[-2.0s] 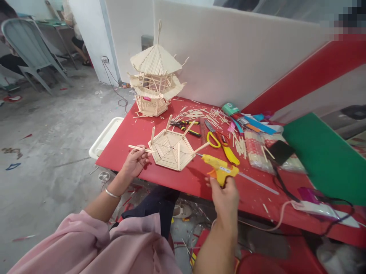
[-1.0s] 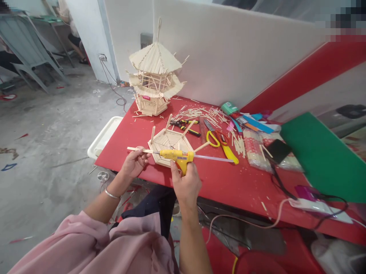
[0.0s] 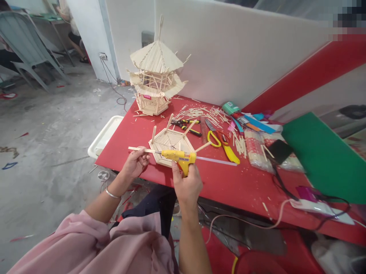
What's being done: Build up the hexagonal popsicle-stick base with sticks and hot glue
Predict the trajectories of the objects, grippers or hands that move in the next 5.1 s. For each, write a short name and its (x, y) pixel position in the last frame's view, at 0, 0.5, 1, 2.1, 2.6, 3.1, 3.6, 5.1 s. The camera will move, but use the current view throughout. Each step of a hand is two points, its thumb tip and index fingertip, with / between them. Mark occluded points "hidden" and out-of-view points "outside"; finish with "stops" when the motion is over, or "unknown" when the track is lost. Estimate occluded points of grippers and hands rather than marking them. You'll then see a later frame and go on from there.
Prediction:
left hand: (146, 148)/(143, 149) (147, 147)/(144, 150) (149, 149)/(145, 147) (150, 153)/(150, 152) (151, 153)/(151, 152) (151, 154)/(152, 152) (148, 152)/(148, 150) (152, 153)/(151, 151)
right hand: (174, 161)/(181, 168) (172, 162)/(182, 167) (175, 164)/(182, 170) (174, 164)/(181, 166) (175, 165)/(182, 166) (177, 165)/(183, 167) (182, 166)/(188, 169) (181, 167)/(184, 162)

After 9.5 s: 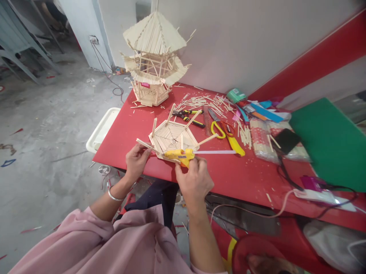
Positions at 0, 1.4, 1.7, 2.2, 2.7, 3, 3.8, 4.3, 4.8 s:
yellow hot glue gun: (182, 157) (183, 157) (182, 158) (224, 161) (223, 165) stops
narrow wooden stick post: (148, 146) (148, 146) (147, 146) (148, 146) (173, 157) (180, 145) (170, 144) stops
left hand: (152, 148)/(151, 146) (152, 148)/(151, 146) (152, 148)/(151, 146) (152, 148)/(152, 147) (170, 158)/(173, 160) (138, 115)/(142, 127) (163, 119)/(150, 131) stops
right hand: (181, 160)/(190, 158) (186, 164)/(188, 160) (180, 162)/(187, 160) (226, 164)/(222, 172) (170, 156)/(167, 150) (175, 144)/(172, 143) (164, 146)/(165, 150) (162, 148)/(164, 151) (160, 152)/(161, 148)

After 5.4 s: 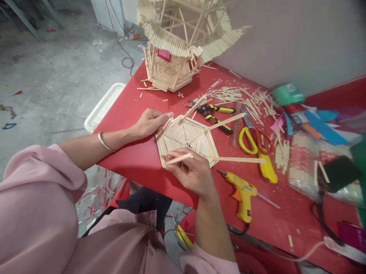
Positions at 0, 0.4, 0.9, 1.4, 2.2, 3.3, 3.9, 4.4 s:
right hand: (166, 166)/(165, 156) (191, 167)/(168, 157) (198, 173)/(175, 152) (196, 175)/(174, 152) (194, 174)/(172, 153) stops

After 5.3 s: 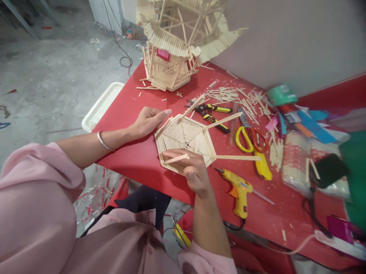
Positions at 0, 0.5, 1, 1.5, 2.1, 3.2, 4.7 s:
narrow wooden stick post: (176, 159) (176, 160) (176, 161) (176, 161) (175, 163) (175, 164) (162, 158)
right hand: (188, 172)/(162, 157) (184, 173)/(161, 158) (180, 175)/(161, 159) (158, 171)/(159, 160) (158, 168)/(157, 161) (162, 165)/(156, 160) (161, 162)/(159, 164)

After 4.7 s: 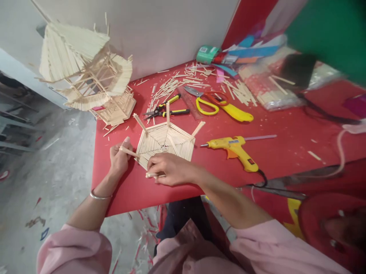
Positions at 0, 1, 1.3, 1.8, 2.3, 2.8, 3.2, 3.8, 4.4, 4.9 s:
narrow wooden stick post: (152, 175) (152, 176) (159, 175) (160, 175) (161, 175) (163, 175) (163, 175) (163, 176) stops

